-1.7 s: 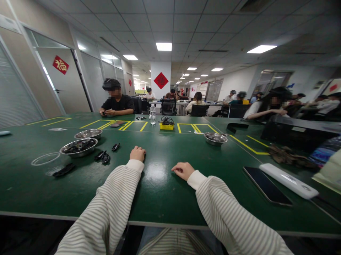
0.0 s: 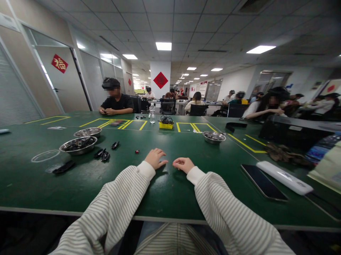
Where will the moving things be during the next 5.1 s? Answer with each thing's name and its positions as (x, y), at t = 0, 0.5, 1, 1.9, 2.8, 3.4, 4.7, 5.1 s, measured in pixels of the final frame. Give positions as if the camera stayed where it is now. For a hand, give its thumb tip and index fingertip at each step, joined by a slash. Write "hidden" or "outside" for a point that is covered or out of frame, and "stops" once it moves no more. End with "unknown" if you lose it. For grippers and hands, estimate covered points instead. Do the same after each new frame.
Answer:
small dark cylindrical part with metal tip: (137, 152) (151, 160) (166, 169) (168, 168) hidden hidden hidden hidden
left hand: (166, 162)/(166, 157) (139, 154)/(143, 153) (169, 170)/(171, 167) (170, 170)/(173, 167) (170, 170)/(173, 169) (168, 166)/(169, 164) (144, 153)/(144, 153) (144, 155)/(145, 154)

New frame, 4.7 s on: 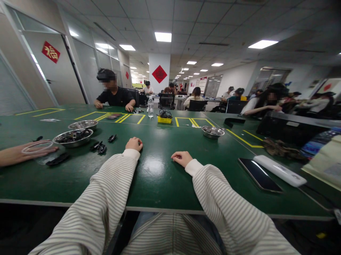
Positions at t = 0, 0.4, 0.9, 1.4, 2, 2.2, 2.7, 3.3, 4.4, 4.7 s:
small dark cylindrical part with metal tip: hidden hidden (137, 146) (137, 146) (143, 146) (146, 146) (151, 146) (162, 155) (165, 155) (164, 154)
left hand: (142, 144)/(141, 144) (141, 145)/(142, 145) (153, 147)/(155, 146) (174, 163)/(174, 156) (138, 145)/(134, 142) (135, 146)/(135, 145) (153, 148)/(156, 144) (166, 159)/(166, 157) (169, 157)/(169, 156) (168, 157)/(170, 153)

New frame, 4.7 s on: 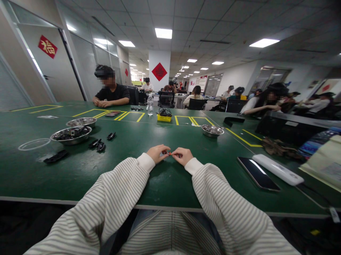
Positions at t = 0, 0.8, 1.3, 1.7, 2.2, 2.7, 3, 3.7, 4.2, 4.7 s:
small dark cylindrical part with metal tip: (165, 152) hidden hidden hidden hidden (136, 141) (136, 141) (151, 149) (163, 154) (164, 155)
small red cap: (170, 154) hidden hidden (142, 141) (154, 147) (168, 154) (170, 155) hidden hidden (171, 158)
left hand: (168, 156)/(170, 151) (144, 140)/(144, 139) (141, 143)/(142, 142) (138, 142)/(139, 138) (143, 144)/(145, 144) (168, 157)/(168, 157) (167, 156)/(169, 155) (146, 145)/(147, 144) (166, 158)/(169, 153) (169, 159)/(168, 157)

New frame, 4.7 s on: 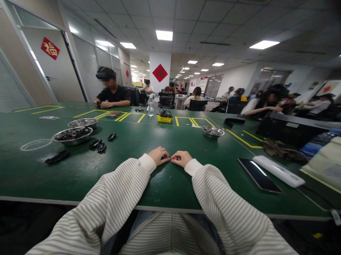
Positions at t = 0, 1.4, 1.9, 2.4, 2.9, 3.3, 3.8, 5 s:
small dark cylindrical part with metal tip: (165, 157) (166, 155) (165, 154) (151, 145) hidden hidden hidden (132, 143)
left hand: (169, 160)/(168, 158) (169, 158)/(169, 156) (168, 158)/(170, 153) (154, 146)/(154, 143) (139, 143)/(140, 142) (138, 142)/(138, 137) (137, 143)/(138, 139) (170, 159)/(171, 156)

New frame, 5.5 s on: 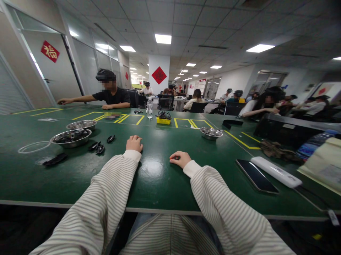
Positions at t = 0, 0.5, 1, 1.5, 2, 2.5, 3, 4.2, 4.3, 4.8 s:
left hand: (142, 144)/(142, 140) (141, 146)/(139, 142) (140, 147)/(139, 146) (165, 159)/(166, 157) (166, 161)/(166, 159) (167, 160)/(167, 158) (166, 160)/(167, 157) (145, 143)/(146, 142) (139, 142)/(139, 141) (135, 144)/(136, 144)
right hand: (170, 161)/(170, 159) (170, 164)/(170, 161) (170, 164)/(171, 162) (170, 163)/(169, 161) (169, 162)/(169, 161) (169, 161)/(169, 159) (169, 159)/(169, 158) (172, 154)/(169, 155) stops

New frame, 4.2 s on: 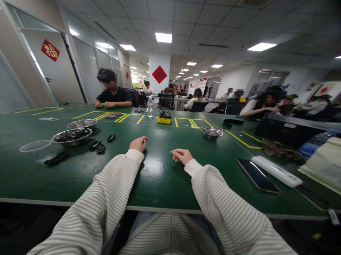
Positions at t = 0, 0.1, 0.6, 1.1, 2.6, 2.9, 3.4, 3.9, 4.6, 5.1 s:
small dark cylindrical part with metal tip: hidden hidden hidden hidden (129, 143) (129, 143) hidden hidden (169, 157) (167, 154)
left hand: (146, 142)/(147, 141) (139, 141)/(140, 140) (136, 143)/(136, 143) (133, 143)/(134, 142) (170, 157)/(171, 154) (169, 157)/(172, 154) (136, 142)/(137, 142) (139, 144)/(140, 146) (171, 159)/(173, 157) (169, 158)/(171, 156)
right hand: (173, 153)/(170, 153) (173, 154)/(171, 154) (173, 155)/(170, 156) (173, 156)/(170, 156) (171, 161)/(170, 157) (172, 160)/(171, 159) (174, 160)/(174, 158) (174, 160)/(173, 158) (173, 159)/(172, 157) (172, 157)/(172, 154)

